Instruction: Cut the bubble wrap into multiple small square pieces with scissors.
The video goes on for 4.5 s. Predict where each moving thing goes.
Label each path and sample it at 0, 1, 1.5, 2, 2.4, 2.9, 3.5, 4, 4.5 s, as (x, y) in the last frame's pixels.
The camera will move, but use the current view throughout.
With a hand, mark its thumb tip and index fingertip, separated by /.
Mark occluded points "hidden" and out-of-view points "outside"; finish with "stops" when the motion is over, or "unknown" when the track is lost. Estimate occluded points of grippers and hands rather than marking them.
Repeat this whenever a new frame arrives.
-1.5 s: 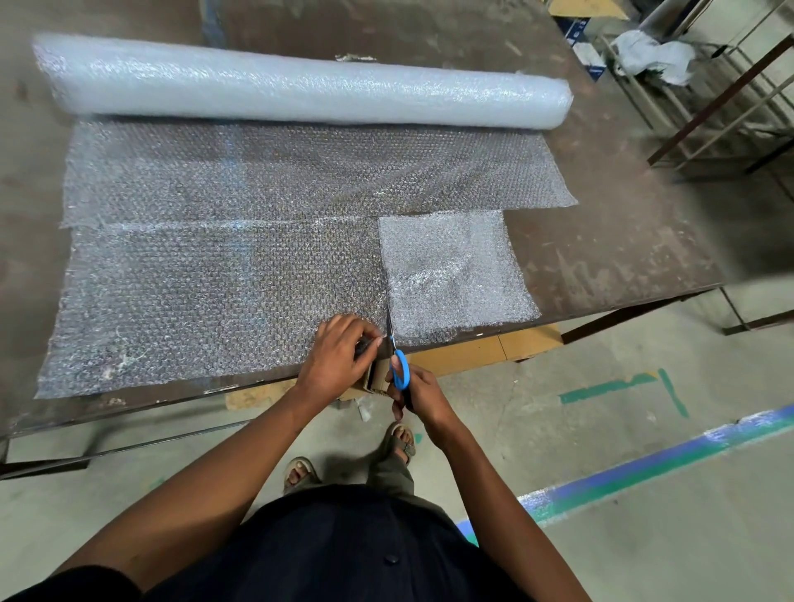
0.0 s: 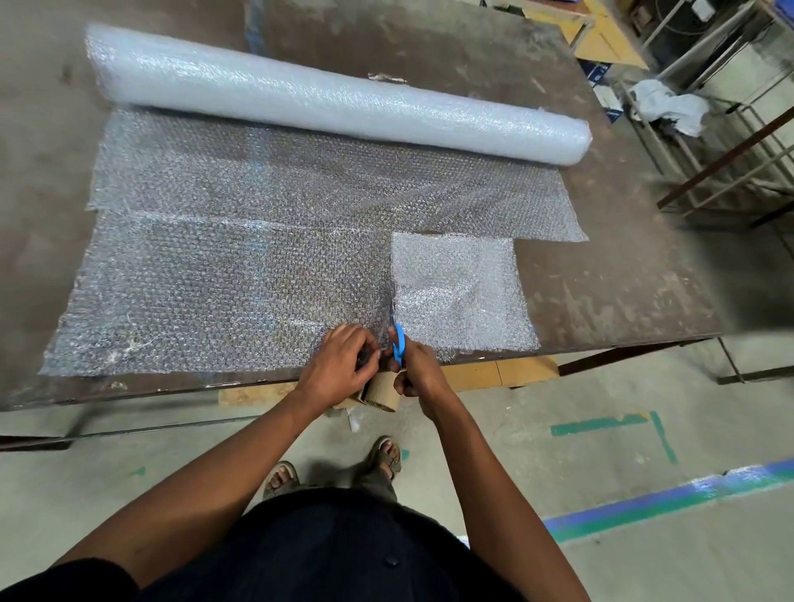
blue-handled scissors: (397, 330) (397, 315) (395, 310) (397, 302) (395, 293) (395, 285) (395, 278) (395, 276) (393, 269)
right hand: (391, 330)/(385, 357) (393, 314)/(387, 345) (389, 317)/(388, 340) (394, 299)/(385, 330) (390, 295)/(385, 321) (391, 285)/(387, 314) (388, 278)/(385, 306) (392, 275)/(387, 303) (389, 273)/(386, 296)

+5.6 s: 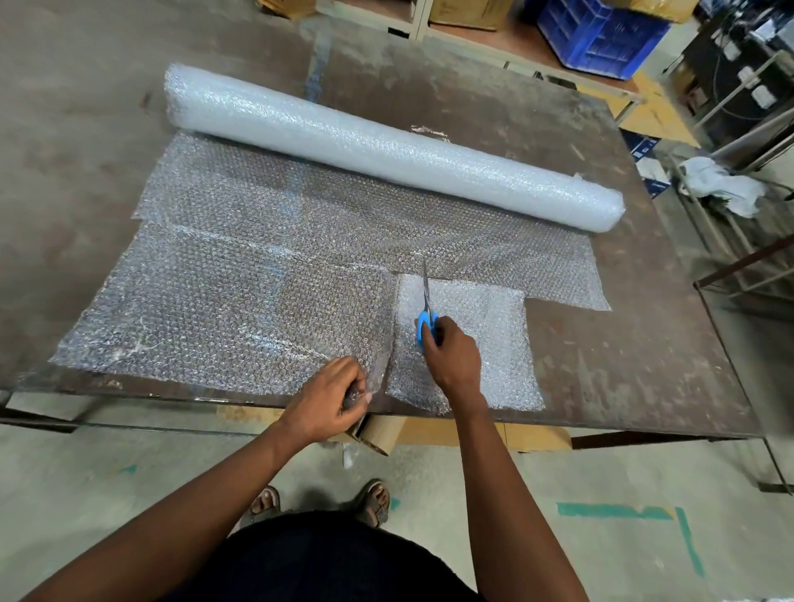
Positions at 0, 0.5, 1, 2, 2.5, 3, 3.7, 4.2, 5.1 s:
blue-handled scissors: (427, 310) (441, 337) (470, 331) (393, 294) (309, 317) (317, 298) (288, 319) (306, 320) (307, 318)
stack of bubble wrap squares: (465, 343) (465, 343) (490, 350) (412, 324) (350, 333) (351, 327) (339, 332) (337, 331) (351, 325)
single-layer bubble wrap strip: (242, 317) (235, 317) (219, 313) stops
left hand: (368, 391)/(361, 386) (392, 352)/(379, 313) (446, 348)/(417, 340) (382, 327)/(368, 310) (297, 337)/(290, 302) (308, 318)/(297, 269) (269, 342)/(260, 281) (275, 338)/(268, 293) (247, 335)/(254, 310)
right hand: (425, 325)/(431, 334) (448, 355)/(457, 344) (471, 350)/(478, 340) (387, 319)/(397, 308) (307, 336)/(316, 329) (317, 320)/(328, 306) (291, 339)/(300, 331) (309, 340)/(317, 327) (304, 335)/(303, 344)

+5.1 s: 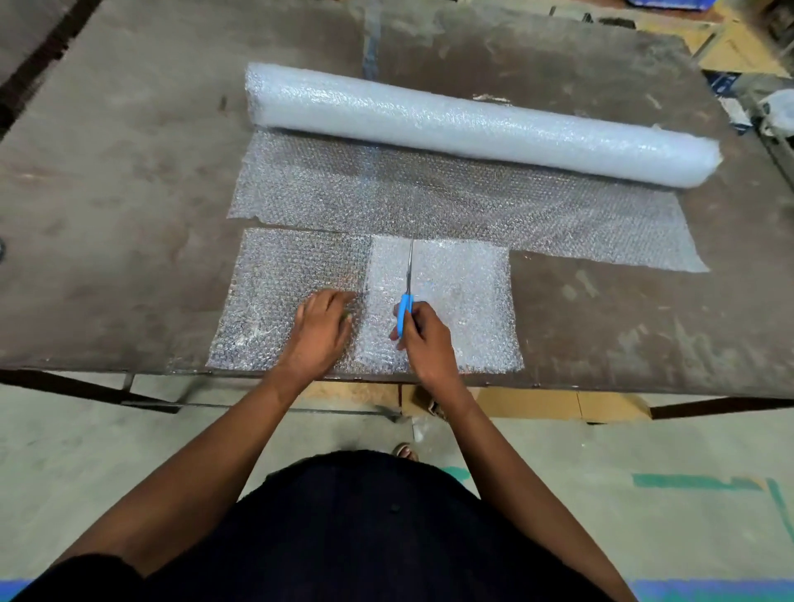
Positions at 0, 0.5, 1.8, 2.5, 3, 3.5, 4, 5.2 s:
blue-handled scissors: (407, 298) (358, 368) (342, 406) (345, 390) (346, 375) (345, 366) (344, 352) (345, 326)
left hand: (349, 317)/(352, 294) (343, 378)/(345, 361) (338, 372)/(338, 363) (334, 370)/(333, 363) (332, 369)/(331, 363) (329, 365)/(328, 359) (322, 353)/(326, 342) (318, 352)/(318, 349)
right hand: (406, 314)/(404, 322) (349, 367)/(337, 399) (336, 406)/(326, 435) (339, 387)/(329, 414) (338, 371)/(330, 401) (341, 361)/(332, 391) (339, 352)/(333, 380) (336, 327)/(333, 354)

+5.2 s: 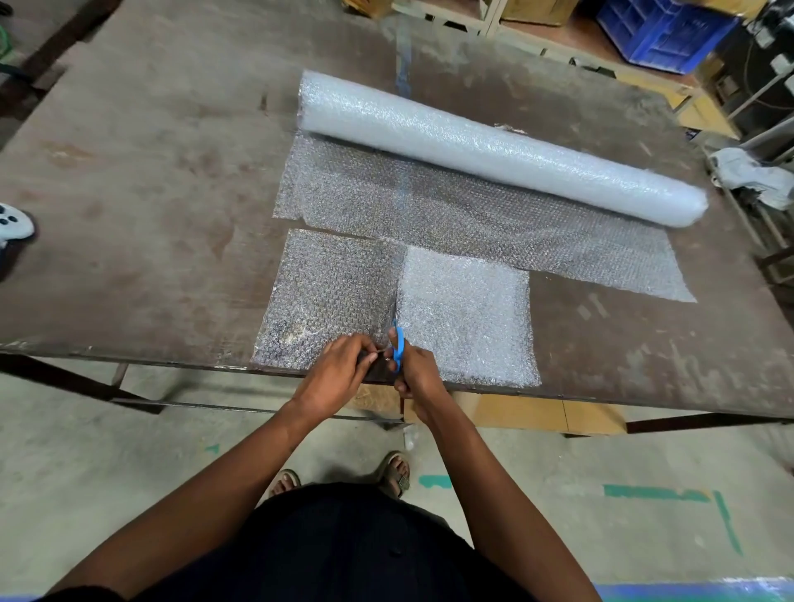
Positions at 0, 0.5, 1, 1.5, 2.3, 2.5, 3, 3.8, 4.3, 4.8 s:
blue-handled scissors: (398, 331) (399, 322) (399, 315) (399, 308) (398, 289) (398, 286) (403, 274) (404, 272) (400, 303) (457, 317)
left hand: (372, 355)/(369, 352) (371, 352)/(366, 349) (370, 351)/(365, 350) (367, 352)/(364, 352) (368, 350)/(363, 352) (369, 350)/(364, 352) (367, 349)/(362, 352) (367, 352)/(363, 355) (372, 340)/(363, 334) (428, 319)/(392, 308)
right hand: (392, 332)/(385, 357) (395, 319)/(387, 347) (393, 310)/(385, 340) (394, 305)/(388, 331) (392, 283)/(384, 311) (393, 287)/(387, 307) (394, 270)/(391, 296) (399, 276)/(394, 295) (398, 304)/(395, 331) (462, 335)/(469, 331)

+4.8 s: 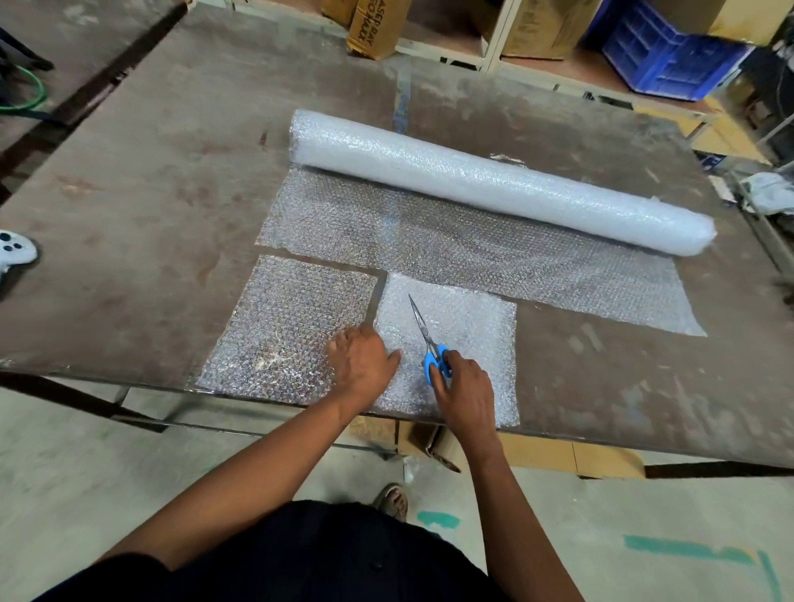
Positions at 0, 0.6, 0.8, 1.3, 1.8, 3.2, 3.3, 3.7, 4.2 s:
blue-handled scissors: (431, 346) (440, 324) (385, 314) (248, 331) (239, 337) (90, 240) (91, 244) (85, 253) (98, 242)
stack of bubble wrap squares: (447, 348) (425, 333) (373, 319) (308, 329) (309, 330) (158, 277) (160, 277) (157, 276) (153, 283)
left hand: (401, 348)/(367, 335) (401, 323)/(401, 315) (343, 317)/(347, 307) (255, 328)/(246, 310) (265, 318)/(230, 328) (104, 282)/(63, 261) (103, 282)/(69, 257) (139, 276)/(127, 266) (181, 269)/(170, 254)
right hand: (435, 365)/(444, 361) (435, 343)/(443, 343) (386, 330)/(395, 331) (279, 348)/(289, 338) (278, 356)/(290, 346) (150, 270)/(172, 265) (147, 274)/(171, 270) (161, 281)/(160, 282) (234, 291)/(239, 285)

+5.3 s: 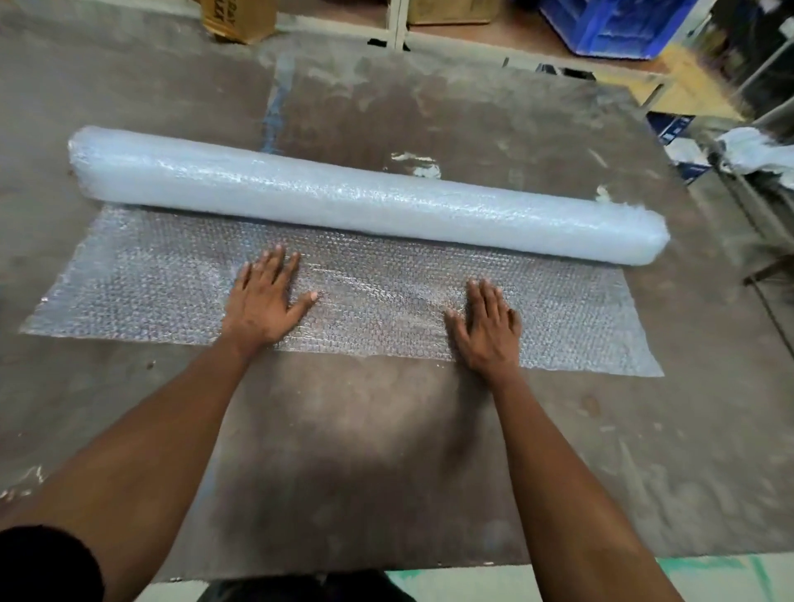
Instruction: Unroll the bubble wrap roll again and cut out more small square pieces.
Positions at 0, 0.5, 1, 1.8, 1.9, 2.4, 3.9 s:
bubble wrap roll: (375, 202) (391, 249) (390, 293) (395, 306) (394, 312) (389, 308) (401, 316)
left hand: (316, 292)/(294, 253) (316, 378)/(293, 325) (297, 484)/(277, 409) (327, 518)/(324, 489) (333, 532)/(327, 494) (313, 493)/(298, 440) (233, 536)/(248, 505)
right hand: (454, 312)/(476, 285) (481, 384)/(501, 343) (497, 475)/(514, 419) (460, 496)/(477, 436) (462, 502)/(479, 441) (462, 500)/(486, 443) (338, 544)/(345, 502)

